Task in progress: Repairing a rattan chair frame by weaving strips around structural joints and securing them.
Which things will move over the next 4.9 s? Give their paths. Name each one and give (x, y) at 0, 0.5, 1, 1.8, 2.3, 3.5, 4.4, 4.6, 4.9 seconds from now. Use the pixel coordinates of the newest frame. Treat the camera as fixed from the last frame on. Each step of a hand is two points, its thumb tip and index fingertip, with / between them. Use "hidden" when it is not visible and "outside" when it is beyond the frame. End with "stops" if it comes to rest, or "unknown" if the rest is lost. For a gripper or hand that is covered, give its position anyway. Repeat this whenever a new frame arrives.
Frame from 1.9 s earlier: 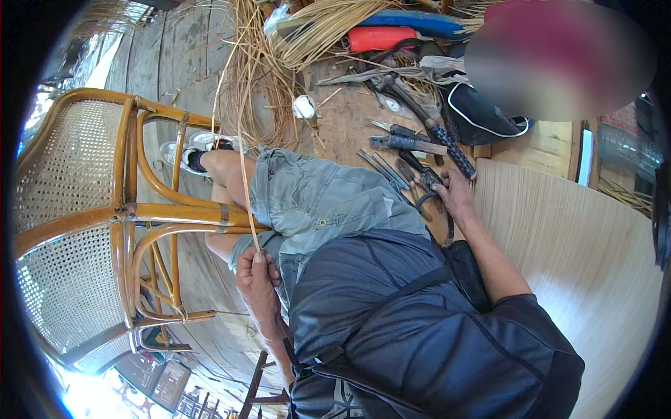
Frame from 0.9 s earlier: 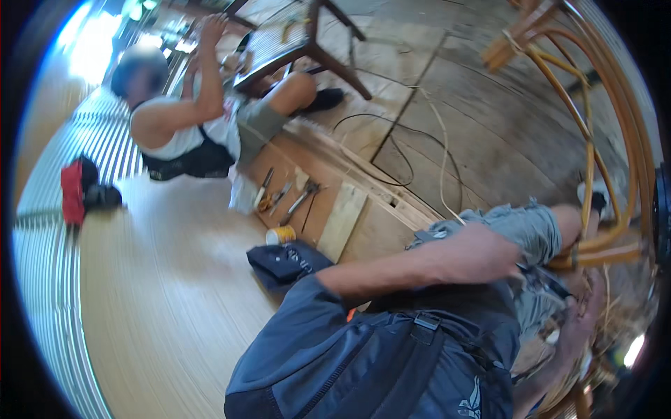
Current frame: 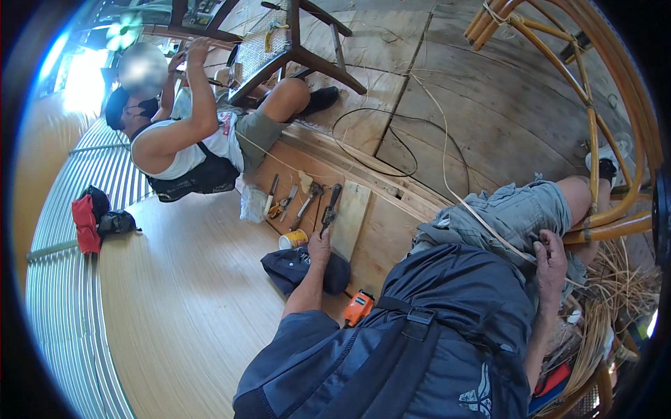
long rattan strip: (491, 230) (485, 232) (485, 232) (520, 182) (532, 207) (523, 202) (499, 211) (504, 212) (490, 203)
black-wrapped shaving knife: (513, 383) (513, 383) (513, 383) (486, 346) (513, 361) (536, 292) (543, 284) (538, 273) (532, 279)
left hand: (327, 229)/(323, 236) (326, 232)/(323, 230) (428, 176)/(428, 172) (497, 217)/(499, 211) (540, 250)/(534, 248) (522, 230)/(517, 230) (522, 233)/(514, 233) (531, 236)/(525, 235) (474, 227)/(471, 222)
right hand: (538, 245)/(543, 232) (555, 265)/(560, 254) (534, 398)/(533, 395) (474, 343)/(479, 345) (499, 353)/(509, 358) (554, 257)/(547, 249) (555, 251)/(552, 246) (545, 255)/(543, 246) (549, 258)/(545, 251)

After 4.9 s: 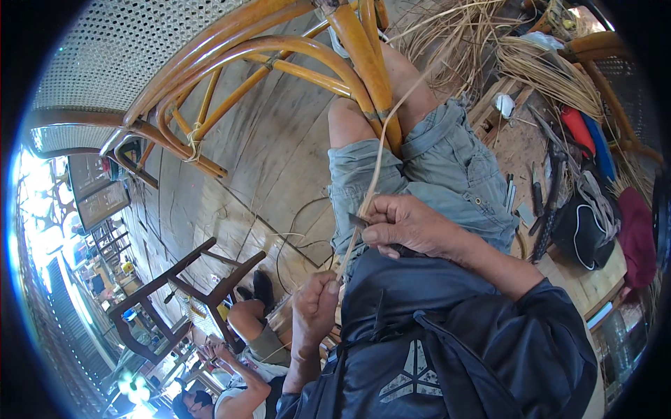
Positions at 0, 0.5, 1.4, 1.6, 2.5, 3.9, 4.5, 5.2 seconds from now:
long rattan strip: (373, 183) (365, 183) (392, 169) (402, 158) (378, 175) (393, 170) (384, 175) (389, 172)
black-wrapped shaving knife: (390, 243) (369, 244) (423, 207) (420, 206) (390, 230) (420, 212) (395, 227) (415, 219)
left hand: (331, 284)/(331, 281) (334, 248)/(342, 247) (324, 291)/(321, 281) (371, 221)/(369, 218) (353, 246)/(358, 246) (353, 255)/(352, 253) (354, 248)/(354, 246) (345, 285)/(342, 280)
right hand: (369, 221)/(367, 217) (366, 242)/(355, 226) (388, 185)/(382, 179) (394, 188)/(387, 179) (377, 219)/(368, 204) (384, 199)/(378, 190) (377, 213)/(369, 202) (383, 198)/(376, 194)

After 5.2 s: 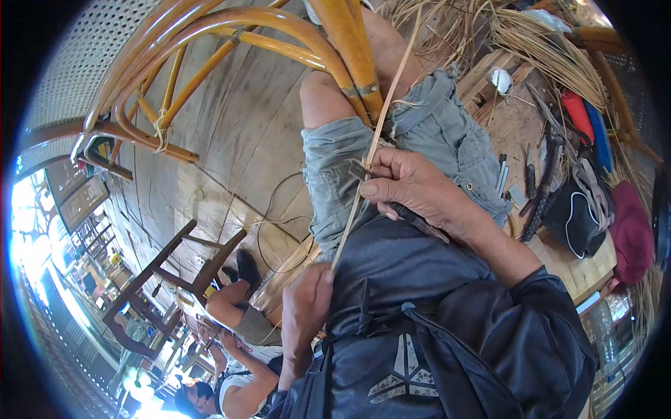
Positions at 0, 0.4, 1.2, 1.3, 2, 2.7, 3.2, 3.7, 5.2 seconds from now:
long rattan strip: (371, 155) (371, 162) (351, 171) (352, 165) (351, 180) (357, 130) (372, 193) (363, 136) (362, 201)
black-wrapped shaving knife: (402, 211) (378, 215) (413, 154) (407, 164) (463, 54) (351, 167) outside (426, 219) (418, 210)
left hand: (327, 278)/(324, 273) (347, 216)/(344, 211) (328, 239)/(327, 236) (334, 227)/(333, 225) (306, 271)/(306, 270) (342, 201)/(350, 204) (296, 284)/(304, 286) (350, 187)/(352, 192) (309, 281)/(310, 284)
right hand: (365, 190)/(358, 183) (355, 210)/(347, 193) (399, 170)/(399, 144) (394, 187)/(398, 154) (448, 57)/(461, 55) (346, 170)/(347, 160) outside (380, 190)/(366, 174) (377, 189)/(372, 182)

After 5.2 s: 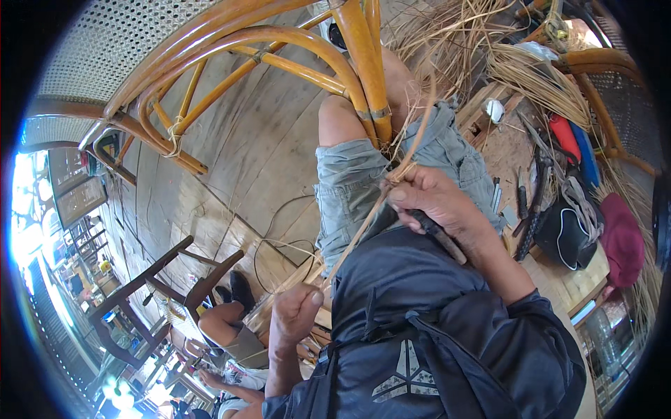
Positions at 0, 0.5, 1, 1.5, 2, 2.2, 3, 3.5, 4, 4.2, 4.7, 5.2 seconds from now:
long rattan strip: (372, 215) (377, 195) (380, 158) (371, 196) (384, 176) (376, 204) (396, 181) (426, 186) (411, 95) (399, 104) (339, 143) (355, 202)
black-wrapped shaving knife: (425, 222) (429, 189) (408, 223) (440, 189) (413, 232) (423, 218) (430, 213) (495, 191) (469, 147) (471, 128) (481, 109) (445, 186)
left hand: (317, 293)/(316, 296) (373, 252)/(358, 214) (357, 212)/(359, 210) (297, 293)/(300, 291) (351, 235)/(357, 232) (342, 256)/(346, 254) (389, 200)/(389, 202) (391, 241)/(392, 232) (370, 75)/(346, 79) (373, 65)/(353, 74) (380, 65)/(367, 67) (403, 163)/(397, 166)
right hand: (388, 202)/(383, 197) (400, 153)/(399, 148) (369, 201)/(361, 196) (409, 152)/(409, 157) (377, 213)/(368, 203) (395, 187)/(389, 185) (408, 178)/(399, 172) (478, 141)/(459, 144) (465, 94)/(457, 109) (464, 81)/(455, 95) (468, 53)/(460, 69) (418, 140)/(417, 138)

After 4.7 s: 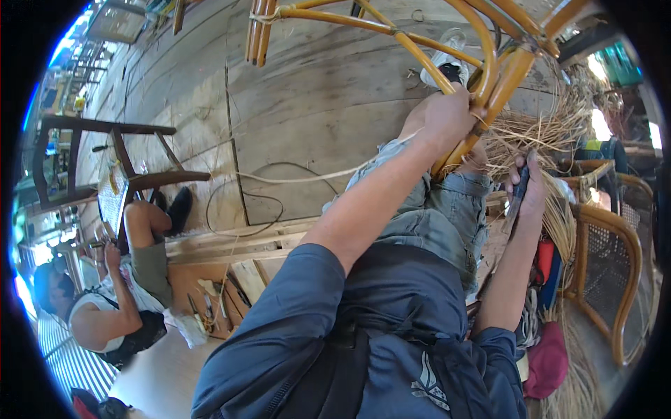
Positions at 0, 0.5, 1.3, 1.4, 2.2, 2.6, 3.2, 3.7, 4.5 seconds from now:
long rattan strip: (404, 141) (384, 192) (404, 199) (400, 194) (437, 172) (408, 192) (422, 179) (436, 196) (420, 160)
black-wrapped shaving knife: (518, 192) (471, 222) (497, 224) (471, 217) (430, 226) (437, 233) (455, 222) (495, 223) (427, 213)
left hand: (478, 116)/(466, 110) (452, 186)/(442, 187) (328, 218)/(323, 214) (342, 208)/(335, 194) (396, 193)/(393, 196) (349, 216)/(348, 220) (389, 199)/(386, 177) (394, 213)/(389, 212) (387, 181)/(389, 181)
right hand: (536, 152)/(522, 158) (478, 177)/(471, 177) (493, 188)/(489, 179) (464, 183)/(461, 173) (416, 198)/(408, 193) (431, 193)/(421, 184) (443, 176)/(442, 172) (488, 183)/(482, 177) (408, 182)/(403, 171)

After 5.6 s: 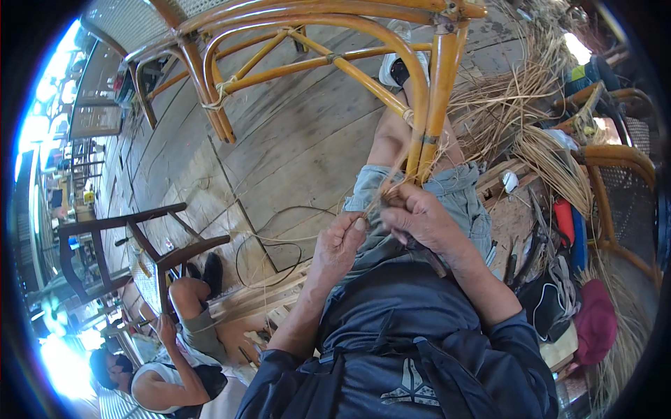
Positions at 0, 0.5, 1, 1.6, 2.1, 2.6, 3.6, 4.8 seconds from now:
long rattan strip: (380, 195) (386, 199) (330, 194) (395, 162) (459, 182) (443, 198) (415, 178) (413, 173)
black-wrapped shaving knife: (415, 245) (420, 236) (573, 91) (529, 74) hidden hidden hidden hidden
left hand: (359, 222)/(366, 223) (370, 223)/(372, 222) (317, 244)/(324, 249) (378, 210)/(380, 210) (423, 201)/(426, 201) (322, 241)/(319, 241) (405, 75)/(388, 85) (385, 54)/(380, 45)
right hand: (385, 212)/(380, 200) (389, 209)/(384, 200) (557, 57)/(549, 67) (519, 68)/(526, 79) (492, 241)/(492, 230) (596, 135)/(592, 127) (450, 75)/(445, 82) (461, 57)/(461, 52)

